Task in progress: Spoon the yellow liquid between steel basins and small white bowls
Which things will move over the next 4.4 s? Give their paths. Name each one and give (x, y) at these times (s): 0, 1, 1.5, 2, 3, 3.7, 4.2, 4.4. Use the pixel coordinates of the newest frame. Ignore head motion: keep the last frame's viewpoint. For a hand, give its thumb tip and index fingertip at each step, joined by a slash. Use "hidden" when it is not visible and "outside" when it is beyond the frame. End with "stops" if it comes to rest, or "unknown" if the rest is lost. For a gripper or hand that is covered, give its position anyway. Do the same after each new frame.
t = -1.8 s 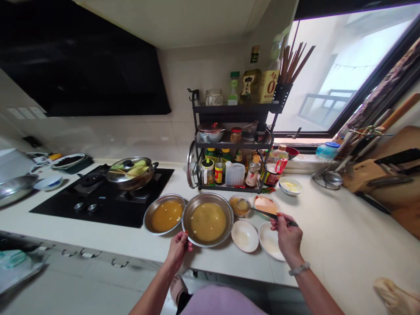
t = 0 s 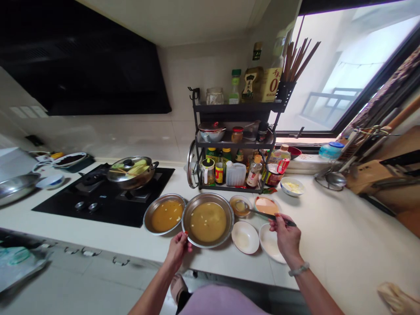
right hand: (276, 213)/(276, 214) (264, 221)/(260, 216) (268, 214)/(267, 214) (277, 211)/(276, 213) (263, 225)/(257, 220) (273, 213)/(273, 215) (276, 212)/(275, 214) (269, 214)/(268, 215)

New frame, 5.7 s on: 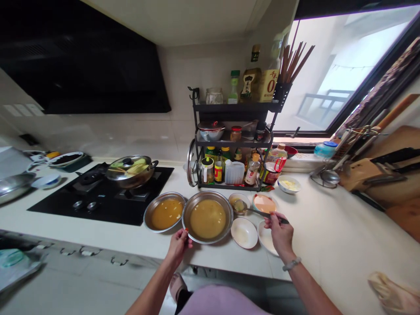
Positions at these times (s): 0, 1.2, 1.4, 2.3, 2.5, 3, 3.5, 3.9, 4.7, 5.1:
long-handled steel spoon: (259, 213) (242, 217) (241, 218) (259, 210) (260, 210) (256, 209) (242, 217) (255, 211) (260, 211) (258, 209)
right hand: (271, 211)/(271, 213) (254, 222)/(249, 220) (253, 232)/(246, 228) (271, 210)/(271, 212) (273, 210)/(273, 211) (271, 208)/(270, 210) (253, 227)/(248, 222) (261, 216)/(259, 214) (273, 210)/(273, 212) (272, 209)/(272, 210)

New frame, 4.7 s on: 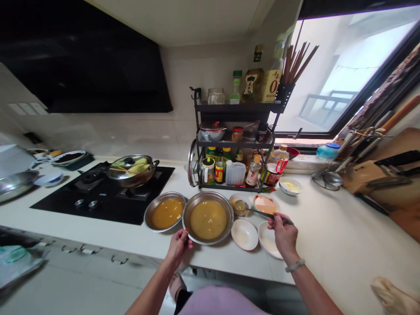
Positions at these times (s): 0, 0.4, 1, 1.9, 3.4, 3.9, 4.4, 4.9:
long-handled steel spoon: (261, 213) (259, 211) (244, 218) (260, 213) (256, 211) (259, 214) (261, 212) (245, 215)
right hand: (275, 212)/(274, 214) (273, 211)/(273, 212) (257, 230)/(250, 224) (272, 212)/(272, 214) (262, 219)/(259, 216) (271, 213)/(271, 215) (275, 211)/(275, 213) (257, 219)/(254, 217)

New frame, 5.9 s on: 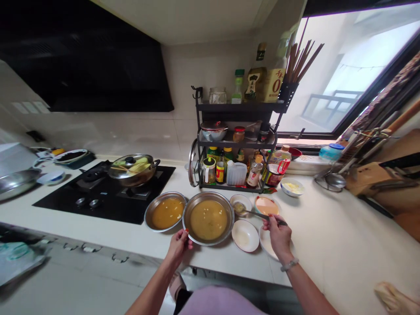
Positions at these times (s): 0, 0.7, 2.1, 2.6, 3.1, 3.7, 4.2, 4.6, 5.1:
long-handled steel spoon: (259, 214) (261, 211) (259, 215) (262, 211) (247, 216) (253, 215) (254, 214) (258, 216) (262, 211)
right hand: (270, 214)/(270, 215) (274, 212)/(274, 213) (271, 213)/(272, 215) (276, 211)/(276, 213) (259, 220)/(256, 218) (259, 217)/(257, 216) (262, 222)/(258, 220) (270, 215)/(269, 217) (275, 211)/(274, 212)

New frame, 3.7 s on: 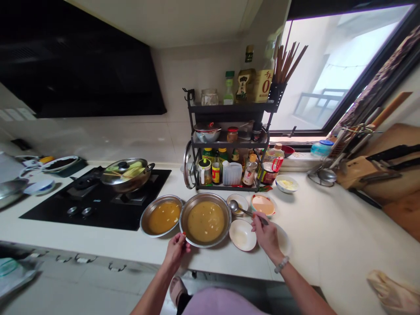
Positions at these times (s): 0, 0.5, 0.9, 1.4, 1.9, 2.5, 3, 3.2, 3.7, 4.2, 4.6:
long-handled steel spoon: (249, 214) (250, 212) (254, 215) (258, 209) (238, 218) (253, 210) (255, 212) (257, 208) (243, 209) (253, 209) (253, 213)
left hand: (187, 232)/(185, 239) (187, 233)/(185, 239) (187, 233)/(185, 239) (187, 232)/(185, 239) (187, 232)/(185, 239) (188, 228)/(185, 232) stops
right hand: (254, 215)/(253, 214) (258, 220)/(254, 218) (265, 212)/(265, 214) (270, 209)/(269, 210) (249, 226)/(244, 222) (260, 217)/(254, 215) (267, 209)/(265, 211) (269, 206)/(268, 208) (254, 213)/(250, 211) (261, 217)/(256, 214) (265, 212)/(264, 213)

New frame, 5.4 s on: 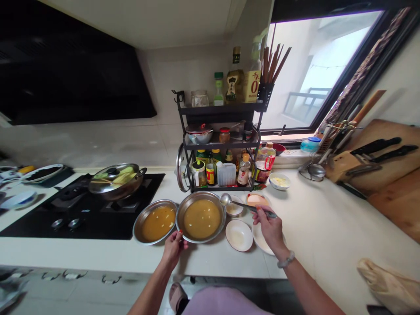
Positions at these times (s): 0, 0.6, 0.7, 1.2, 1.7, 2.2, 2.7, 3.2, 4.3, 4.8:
long-handled steel spoon: (246, 206) (257, 206) (266, 206) (273, 213) (275, 210) (243, 212) (268, 206) (275, 212) (234, 214) (272, 208)
right hand: (258, 208)/(256, 207) (268, 214)/(264, 210) (275, 212)/(272, 209) (287, 214)/(286, 214) (292, 212)/(291, 213) (255, 216)/(252, 214) (278, 213)/(276, 210) (290, 213)/(290, 215) (245, 224)/(239, 221) (282, 213)/(279, 210)

